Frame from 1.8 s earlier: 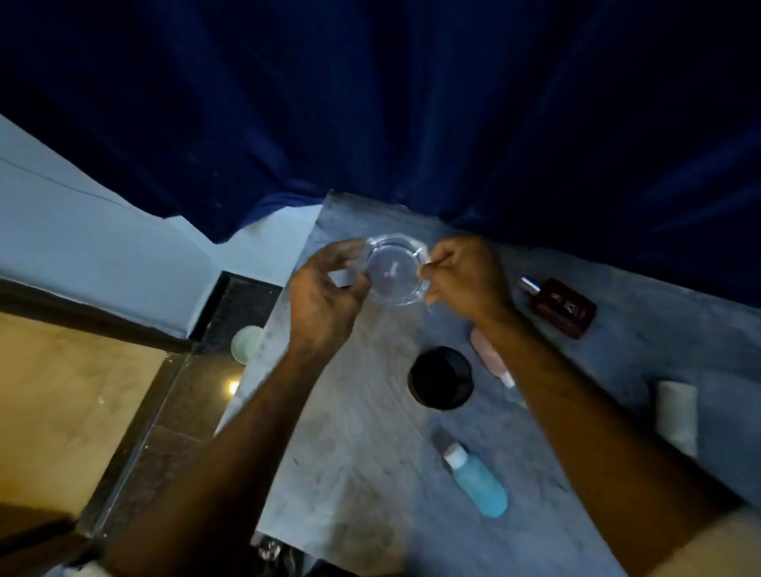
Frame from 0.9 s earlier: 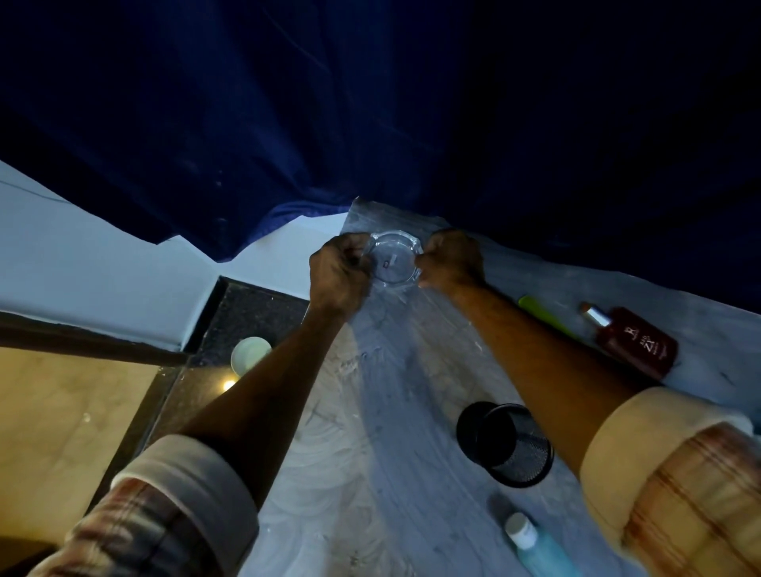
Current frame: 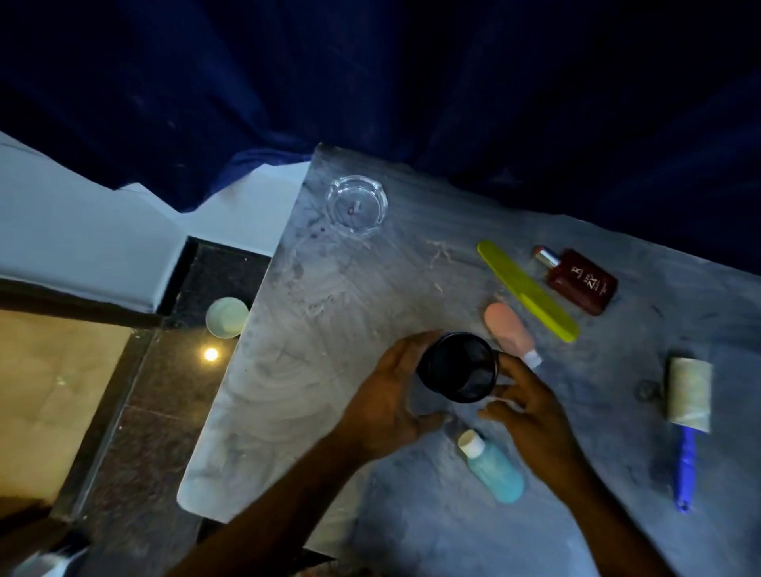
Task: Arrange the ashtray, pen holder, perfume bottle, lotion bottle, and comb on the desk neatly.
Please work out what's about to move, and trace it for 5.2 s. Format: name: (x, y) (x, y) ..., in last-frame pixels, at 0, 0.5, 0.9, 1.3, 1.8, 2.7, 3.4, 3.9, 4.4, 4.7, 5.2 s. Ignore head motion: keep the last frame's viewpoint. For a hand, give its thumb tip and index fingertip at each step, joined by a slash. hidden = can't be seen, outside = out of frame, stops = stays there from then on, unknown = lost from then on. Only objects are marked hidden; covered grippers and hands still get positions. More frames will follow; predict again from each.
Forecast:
black mesh pen holder: (459, 366) (352, 257) (339, 251) stops
dark red perfume bottle: (579, 281) (579, 281) (579, 281) (579, 281) (579, 281) (582, 273) (468, 231) (424, 205) stops
left hand: (449, 411)/(435, 334) (372, 287)/(326, 246) (365, 274)/(316, 243) (368, 271)/(314, 243) (356, 328)/(313, 299) unknown
right hand: (487, 409)/(484, 358) (378, 262)/(374, 242) (370, 249)/(363, 233) (371, 245)/(360, 230) (478, 253)/(479, 243) (609, 285)/(597, 283) (461, 249)/(470, 219) (423, 223)/(436, 194) (422, 221)/(434, 190) (422, 222)/(431, 194) (426, 218)/(439, 188)

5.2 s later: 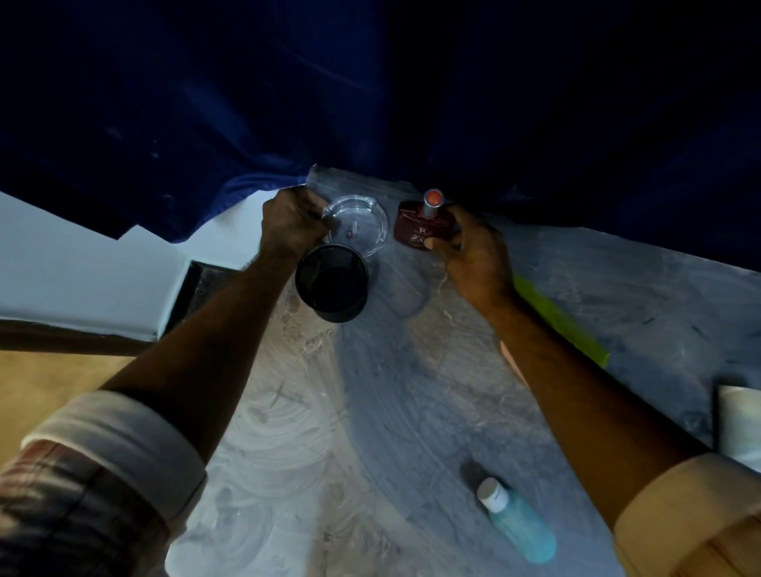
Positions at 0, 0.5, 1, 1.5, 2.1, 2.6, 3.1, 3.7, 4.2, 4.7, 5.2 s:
pink lotion bottle: (511, 362) (511, 362) (511, 362) (522, 359) (425, 262) (412, 259) stops
light blue lotion bottle: (520, 523) (520, 523) (520, 523) (520, 523) (520, 523) (520, 523) (520, 523) (520, 523) (534, 519) (435, 308) (401, 297)
left hand: (334, 226)/(326, 219) (335, 224)/(323, 219) (284, 200)/(288, 200) (511, 377)/(514, 370) (437, 293)/(408, 258) (428, 301)/(395, 256) (427, 307)/(394, 260) (462, 499)/(461, 457) (506, 484)/(495, 476) (415, 335)/(408, 321) (412, 338)/(384, 300)
right hand: (427, 240)/(441, 207) (428, 240)/(441, 207) (459, 259)/(461, 221) (515, 371)/(544, 364) (441, 272)/(439, 255) (432, 263)/(426, 246) (431, 268)/(426, 248) (529, 461)/(525, 448) (523, 541)/(540, 505) (436, 320)/(443, 298) (405, 305)/(408, 276)

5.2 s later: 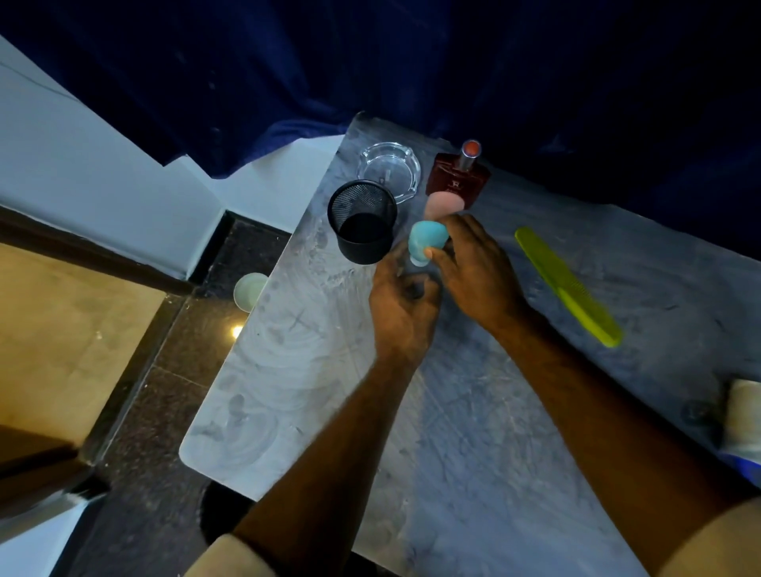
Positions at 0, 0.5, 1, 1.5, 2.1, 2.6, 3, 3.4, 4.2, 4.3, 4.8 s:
yellow-green comb: (568, 287) (568, 287) (568, 287) (557, 269) (555, 311) (499, 291) (490, 278) (484, 257) (479, 249) stops
left hand: (431, 283)/(410, 244) (433, 278)/(406, 241) (433, 280)/(406, 245) (483, 342)/(477, 315) (551, 326)/(537, 275) (475, 314)/(480, 294) (480, 310)/(472, 287) (489, 305)/(482, 277) (475, 310)/(466, 273) stops
right hand: (429, 251)/(436, 224) (428, 255)/(436, 231) (426, 262)/(434, 233) (562, 292)/(582, 274) (599, 308)/(584, 299) (526, 288)/(515, 272) (518, 297)/(506, 266) (484, 284)/(494, 267) (477, 283)/(487, 258) stops

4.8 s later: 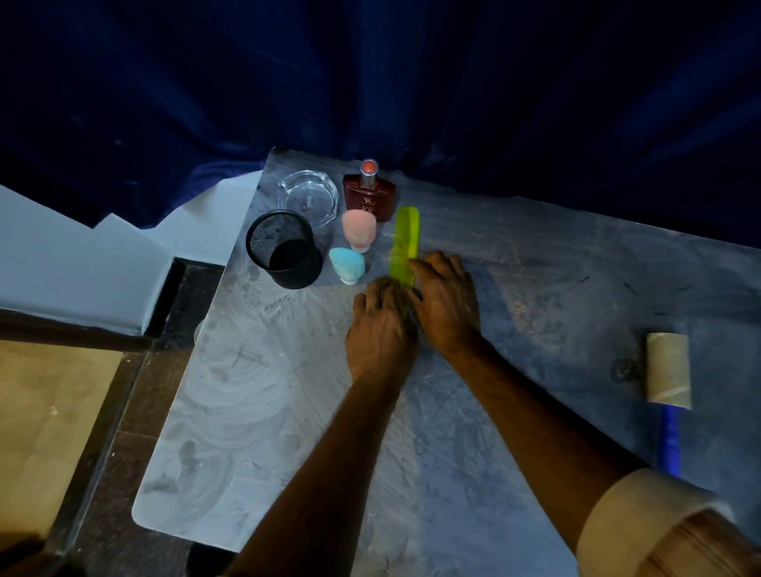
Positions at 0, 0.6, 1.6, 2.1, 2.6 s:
lint roller with blue handle: (669, 400) (669, 400) (669, 400) (644, 370) (445, 280)
left hand: (406, 309)/(395, 282) (408, 310)/(395, 281) (629, 486)/(625, 459) (651, 452)/(649, 419) (430, 358)/(430, 326)
right hand: (405, 289)/(413, 265) (405, 287)/(412, 264) (678, 468)/(708, 467) (628, 417)/(632, 427) (436, 323)/(443, 330)

